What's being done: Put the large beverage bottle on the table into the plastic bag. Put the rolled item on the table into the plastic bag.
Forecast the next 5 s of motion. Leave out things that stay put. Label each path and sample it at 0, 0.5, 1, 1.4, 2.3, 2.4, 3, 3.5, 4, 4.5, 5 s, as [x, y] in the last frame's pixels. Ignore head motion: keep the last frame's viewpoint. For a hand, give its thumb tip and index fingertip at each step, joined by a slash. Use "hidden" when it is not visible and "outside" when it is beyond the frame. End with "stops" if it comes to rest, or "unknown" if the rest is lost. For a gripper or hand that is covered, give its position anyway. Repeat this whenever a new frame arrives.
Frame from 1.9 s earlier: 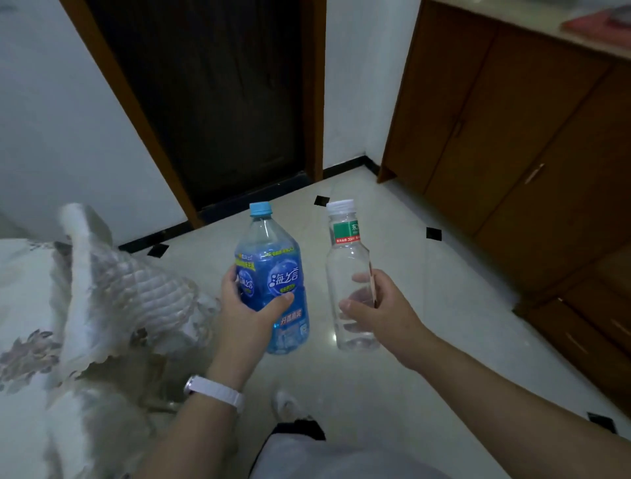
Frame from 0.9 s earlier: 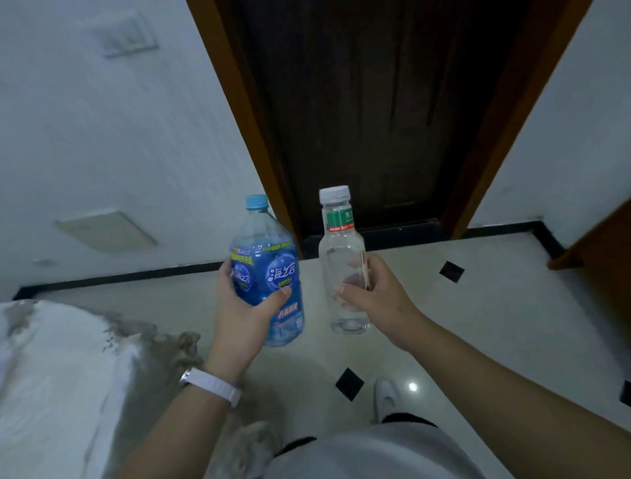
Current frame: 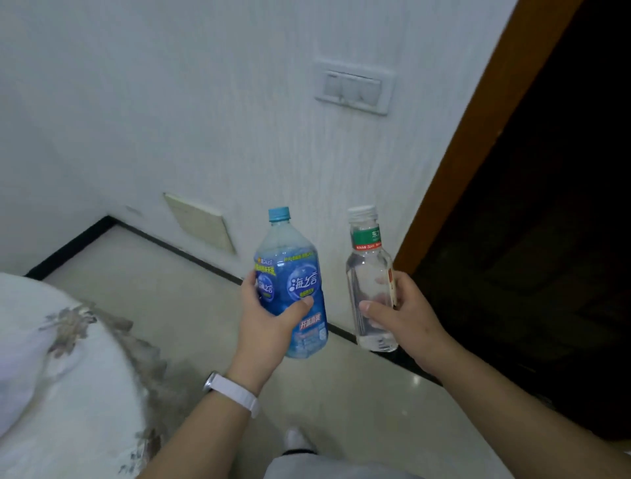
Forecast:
large blue beverage bottle: [291, 283] [208, 227] [102, 212] [12, 234] outside outside outside outside outside outside outside
clear bottle with white cap and green neck label: [372, 281] [271, 193] [160, 156] [56, 180] outside outside outside outside outside outside outside
left hand: [310, 302]/[271, 268] [225, 227]/[192, 215] [123, 205]/[77, 198] [26, 219]/outside outside outside outside outside outside outside outside
right hand: [361, 302]/[371, 279] [266, 208]/[273, 194] [164, 171]/[163, 160] [63, 192]/[64, 184] outside outside outside outside outside outside outside

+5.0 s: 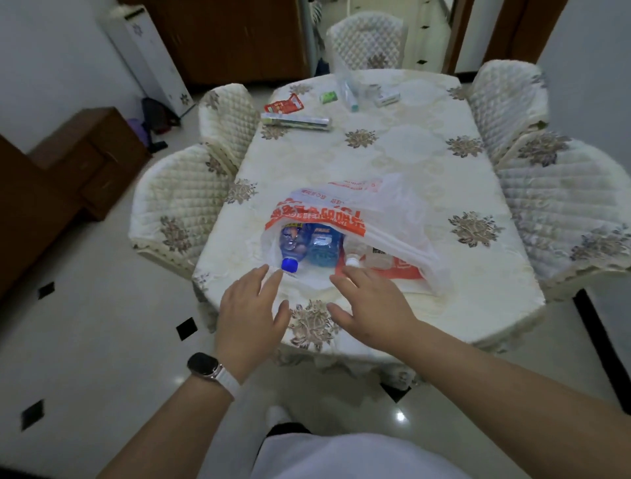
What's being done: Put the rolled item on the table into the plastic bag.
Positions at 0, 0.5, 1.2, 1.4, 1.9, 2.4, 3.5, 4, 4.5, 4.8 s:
left hand: [283, 303]/[275, 278] [125, 297]/[121, 275] outside outside outside outside [91, 92]/[98, 85] [152, 60]/[161, 56] [205, 53]/[215, 50] [239, 52]/[249, 49]
right hand: [331, 307]/[337, 283] [157, 288]/[174, 271] [4, 281]/[21, 265] outside/[16, 248] outside outside [101, 91]/[117, 89] [160, 61]/[175, 63] [206, 58]/[218, 62] [243, 66]/[254, 71]

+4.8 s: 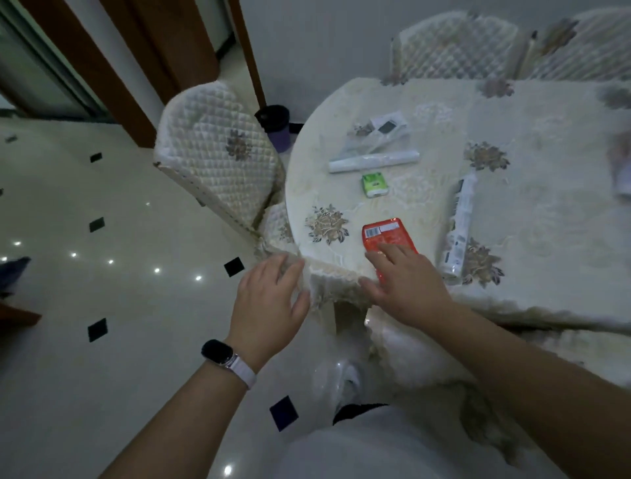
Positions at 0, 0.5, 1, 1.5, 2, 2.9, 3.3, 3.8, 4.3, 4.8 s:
white roll with loose clear plastic: [374, 161] [374, 161] [374, 161] [380, 162] [394, 146] outside outside outside outside outside
labeled cling film roll: [459, 227] [459, 227] [459, 227] [460, 219] [452, 197] outside outside hidden hidden hidden
left hand: [302, 291]/[296, 265] [348, 192]/[346, 175] [354, 164]/[359, 142] [346, 169]/[348, 164] [364, 155]/[363, 153] [627, 393]/[615, 382] outside outside outside unknown
right hand: [365, 280]/[374, 261] [411, 211]/[425, 201] [433, 224]/[461, 225] [434, 225]/[454, 232] [416, 205]/[431, 208] outside outside unknown

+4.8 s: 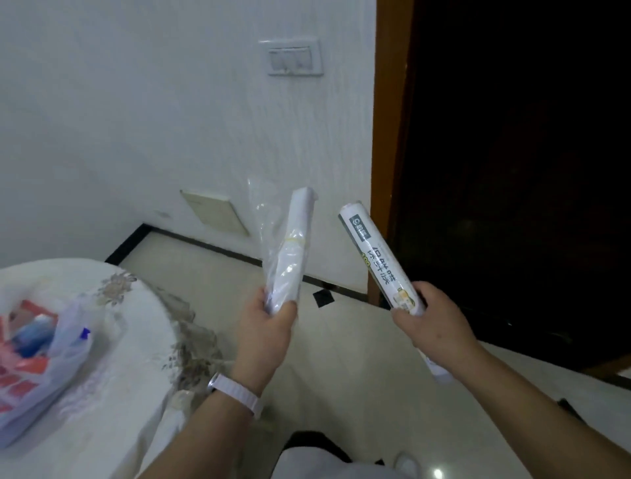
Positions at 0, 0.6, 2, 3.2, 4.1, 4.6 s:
white roll with loose clear plastic: [291, 252] [160, 198] [49, 278] outside outside outside
labeled cling film roll: [388, 277] [233, 189] [62, 249] outside outside outside
left hand: [292, 300]/[287, 298] [181, 229]/[175, 226] [95, 281]/[89, 279] [18, 299]/[1, 315] [8, 309]/outside [11, 292]/outside
right hand: [392, 310]/[398, 291] [250, 209]/[253, 202] [91, 248]/[93, 249] outside outside [1, 301]/outside

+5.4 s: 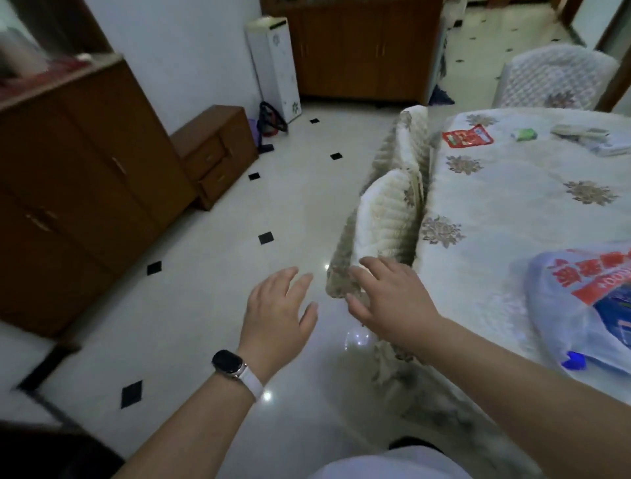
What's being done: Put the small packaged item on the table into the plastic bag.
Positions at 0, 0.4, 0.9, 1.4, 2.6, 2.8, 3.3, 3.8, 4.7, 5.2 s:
left hand: [310, 305]/[305, 280] [247, 259]/[244, 244] [214, 181]/[213, 172] [212, 139]/[217, 132] [340, 70]/[347, 66] [362, 69]/[371, 67] [411, 59]/[421, 59] [454, 73]/[465, 76] [520, 121]/[538, 125] [519, 129]/[535, 136]
right hand: [352, 297]/[359, 276] [277, 252]/[284, 240] [237, 175]/[245, 168] [230, 135]/[240, 131] [352, 75]/[364, 77] [373, 79]/[385, 82] [415, 69]/[427, 74] [453, 91]/[465, 100] [468, 125]/[480, 141] [469, 125]/[467, 128]

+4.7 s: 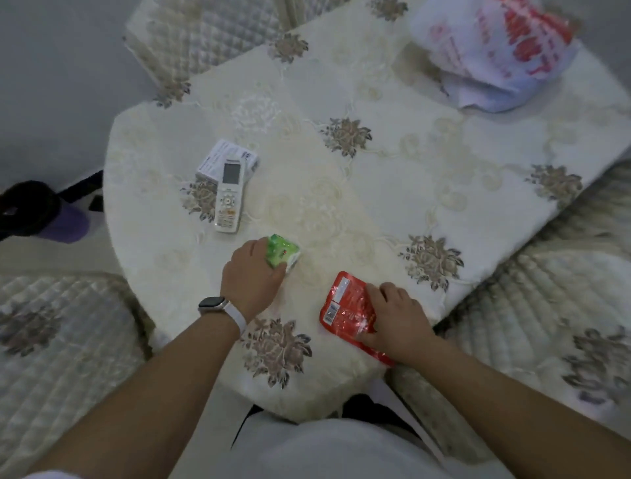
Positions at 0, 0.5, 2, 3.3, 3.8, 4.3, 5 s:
small green tissue pack: [282, 253] [289, 257] outside outside outside outside outside
red snack packet: [353, 314] [354, 333] outside outside outside outside outside
left hand: [283, 262]/[264, 240] [285, 261]/[281, 234] outside outside outside outside outside
right hand: [351, 334]/[369, 283] [353, 332]/[376, 320] outside outside outside outside outside

